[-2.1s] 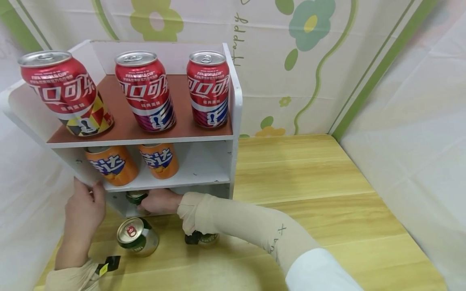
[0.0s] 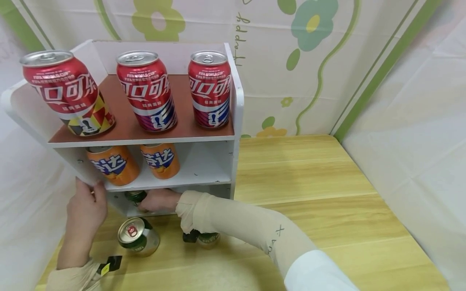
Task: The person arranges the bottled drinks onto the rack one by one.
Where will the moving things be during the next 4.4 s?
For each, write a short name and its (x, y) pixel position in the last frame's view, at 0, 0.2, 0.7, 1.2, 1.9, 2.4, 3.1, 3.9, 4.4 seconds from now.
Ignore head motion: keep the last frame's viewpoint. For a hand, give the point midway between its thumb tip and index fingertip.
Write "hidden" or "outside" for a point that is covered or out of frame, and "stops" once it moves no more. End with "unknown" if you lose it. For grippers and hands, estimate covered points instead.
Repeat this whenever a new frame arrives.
green and white drink can: (209, 238) (209, 238) (209, 238) (209, 238) (209, 238) (209, 238) (207, 227) (201, 222) (195, 210)
right hand: (135, 200) (137, 200) (142, 202) (149, 203) (197, 204) (210, 222) (205, 232) (198, 228) (192, 214)

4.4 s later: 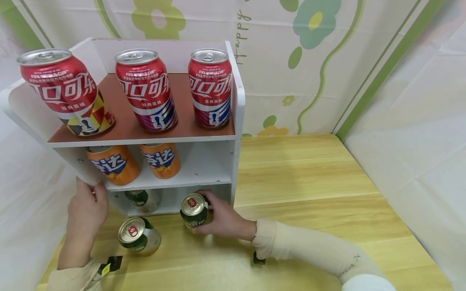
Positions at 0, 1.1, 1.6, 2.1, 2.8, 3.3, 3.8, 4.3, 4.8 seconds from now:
green and white drink can: (196, 211) (186, 198) (181, 198) (176, 197) stops
right hand: (193, 214) (181, 196) (177, 194) (173, 192) (171, 192) (171, 192) (173, 195) (196, 205) (229, 202)

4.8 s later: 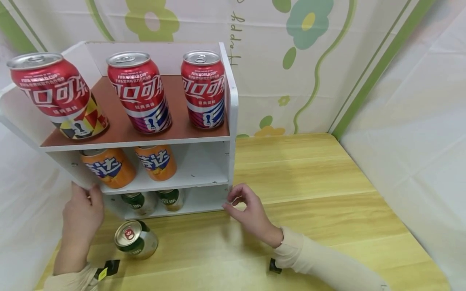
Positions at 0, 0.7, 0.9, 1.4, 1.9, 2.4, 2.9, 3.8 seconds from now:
left hand: (85, 184) (85, 184) (85, 183) (85, 184) (85, 183) (86, 191) (91, 213) (136, 236)
right hand: (225, 203) (227, 186) (224, 184) (223, 180) stops

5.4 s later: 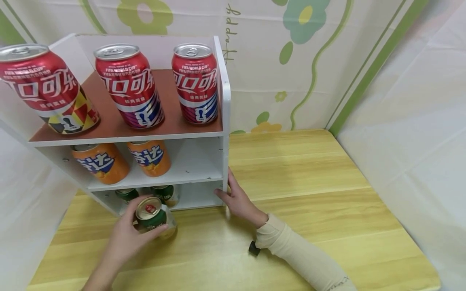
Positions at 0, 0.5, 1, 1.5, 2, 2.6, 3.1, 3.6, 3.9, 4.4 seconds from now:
green and white drink can: (155, 218) (175, 210) (188, 206) (193, 200) (196, 195) (200, 191) (202, 190) stops
left hand: (157, 212) (179, 208) (192, 204) (194, 196) (196, 188) (200, 184) (202, 181) stops

